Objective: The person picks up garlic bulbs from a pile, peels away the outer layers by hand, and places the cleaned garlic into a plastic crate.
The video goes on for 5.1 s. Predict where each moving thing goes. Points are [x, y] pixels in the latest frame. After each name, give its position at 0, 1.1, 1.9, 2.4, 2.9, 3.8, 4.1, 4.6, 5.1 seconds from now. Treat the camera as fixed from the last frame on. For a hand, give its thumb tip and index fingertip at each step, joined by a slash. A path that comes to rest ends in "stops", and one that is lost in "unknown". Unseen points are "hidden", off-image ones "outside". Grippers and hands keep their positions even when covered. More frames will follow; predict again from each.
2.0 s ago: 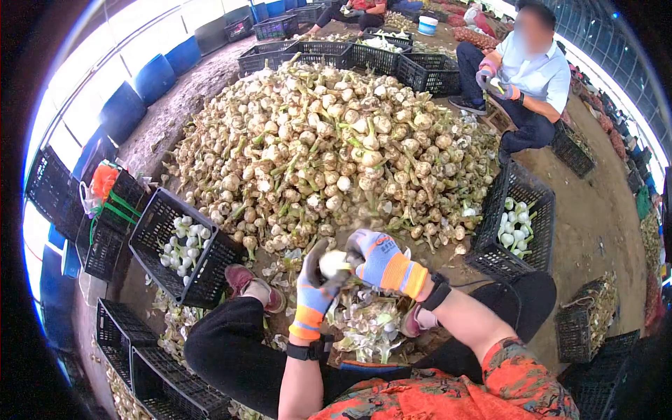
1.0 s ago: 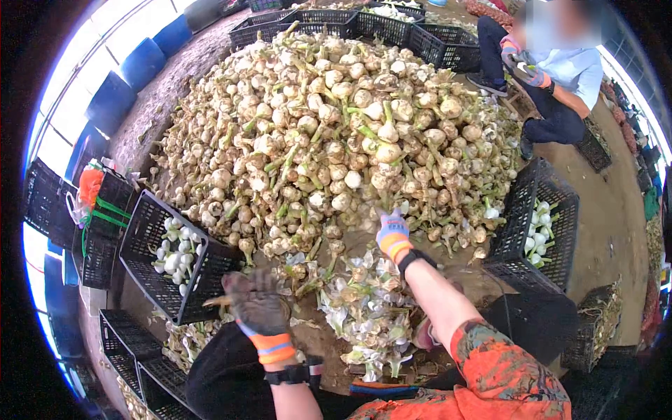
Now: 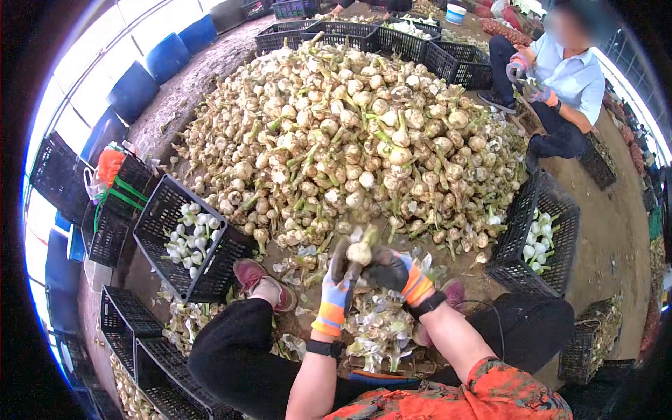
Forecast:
garlic bulb with green stem: [360, 252] [341, 272] [340, 277] [348, 285] [339, 271] [328, 270] stops
left hand: [355, 267]/[340, 243] [351, 282]/[330, 258] [352, 287]/[339, 259] [362, 294]/[346, 262] [340, 284]/[315, 255] [320, 280]/[311, 260] stops
right hand: [370, 261]/[363, 249] [364, 272]/[359, 257] [390, 256]/[394, 239] [370, 287]/[366, 265] [374, 254]/[379, 236] [380, 266]/[384, 258] [348, 272]/[352, 261] [364, 258]/[367, 246] [348, 268]/[354, 260]

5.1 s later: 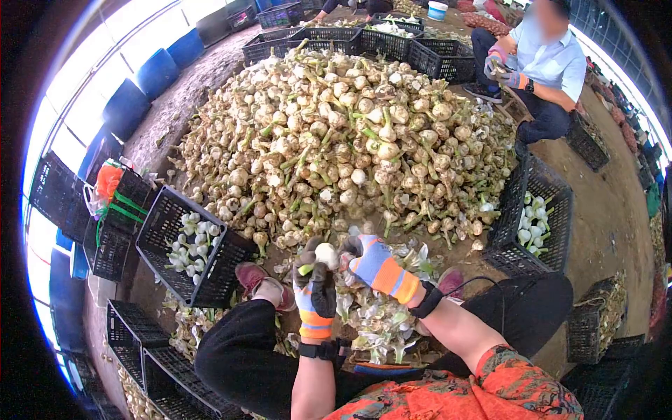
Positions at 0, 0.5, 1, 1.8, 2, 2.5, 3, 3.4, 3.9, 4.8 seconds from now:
garlic bulb with green stem: [326, 256] [231, 250] hidden hidden hidden hidden hidden hidden hidden hidden
garlic bulb with pale stem: hidden hidden [362, 257] [331, 262] [330, 262] [338, 265] [344, 265] [334, 267] [341, 282] [335, 261]
left hand: [320, 266]/[311, 254] [229, 269]/[239, 247] [298, 262]/[294, 254] [341, 273]/[320, 249] [342, 270]/[320, 248] [345, 272]/[329, 249] [336, 273]/[333, 249] [324, 270]/[335, 255] [358, 289]/[342, 258] [326, 274]/[315, 258]
right hand: [343, 256]/[348, 249] [382, 262]/[387, 255] [362, 267]/[359, 252] [348, 260]/[345, 244] [355, 259]/[350, 242] [350, 262]/[345, 253] [369, 273]/[370, 245] [361, 268]/[354, 255] [394, 229]/[388, 219] [366, 255]/[371, 236]

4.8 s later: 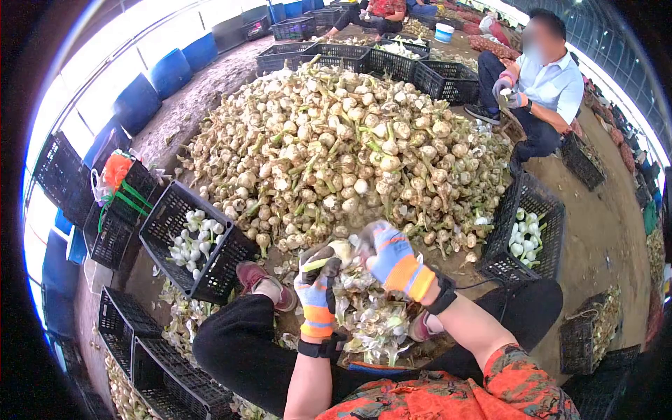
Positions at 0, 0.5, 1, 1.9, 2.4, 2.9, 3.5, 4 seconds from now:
garlic bulb with light green stem: hidden hidden hidden hidden [329, 242] [338, 254] [340, 251] [331, 260]
left hand: [329, 264]/[320, 249] [334, 267]/[327, 252] [328, 262]/[325, 251] [296, 247]/[296, 238] [334, 256]/[316, 238] [331, 262]/[320, 246] [339, 258]/[334, 240] [339, 271]/[326, 240]
right hand: [367, 249]/[372, 232] [355, 266]/[354, 251] [361, 256]/[366, 233] [365, 240]/[364, 236] [348, 239]/[341, 240] [351, 250]/[346, 244] [363, 253]/[356, 237] [377, 242]/[373, 237]

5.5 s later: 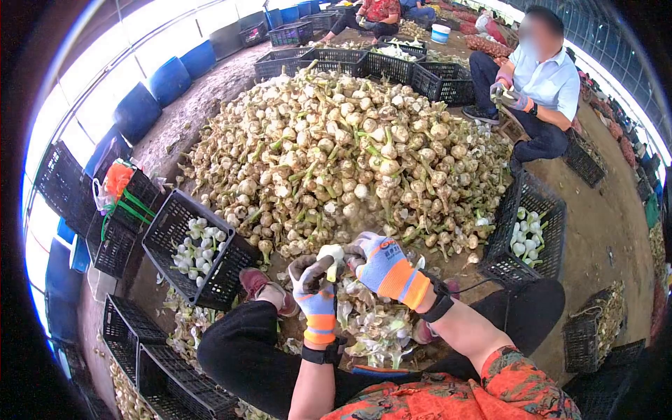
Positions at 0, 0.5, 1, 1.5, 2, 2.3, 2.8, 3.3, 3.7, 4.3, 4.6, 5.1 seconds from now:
garlic bulb with light green stem: [331, 257] [332, 255] [330, 254] [342, 261] [323, 261] [331, 261] [344, 266] [332, 264] [327, 260] hidden hidden hidden
left hand: [329, 273]/[321, 261] [322, 266]/[316, 255] [326, 269]/[324, 258] [343, 278]/[341, 265] [316, 274]/[309, 257] [332, 272]/[323, 267] [345, 281]/[339, 279] [316, 272]/[324, 255] [313, 268]/[318, 257] [342, 270]/[343, 261] [343, 275]/[342, 269] [340, 284]/[338, 279]
right hand: [353, 263]/[353, 249] [359, 250]/[362, 240] [352, 258]/[349, 246] [363, 253]/[365, 244] [356, 272]/[357, 271] [353, 249]/[349, 243] [355, 258]/[358, 256] [365, 277]/[370, 268] [342, 267]/[340, 259] [351, 255]/[328, 275] [354, 260]/[330, 275] [348, 275]/[324, 285]

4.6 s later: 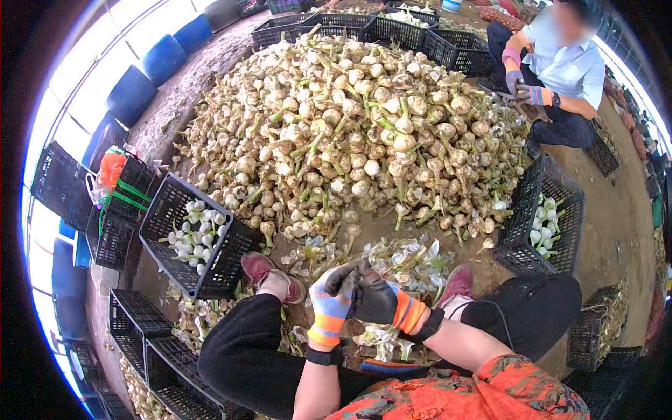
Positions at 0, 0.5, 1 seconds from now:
left hand: [354, 275]/[353, 268] [351, 281]/[348, 275] [315, 277]/[312, 269]
right hand: [368, 261]/[340, 279] [359, 271]/[333, 282] [354, 237]/[350, 226]

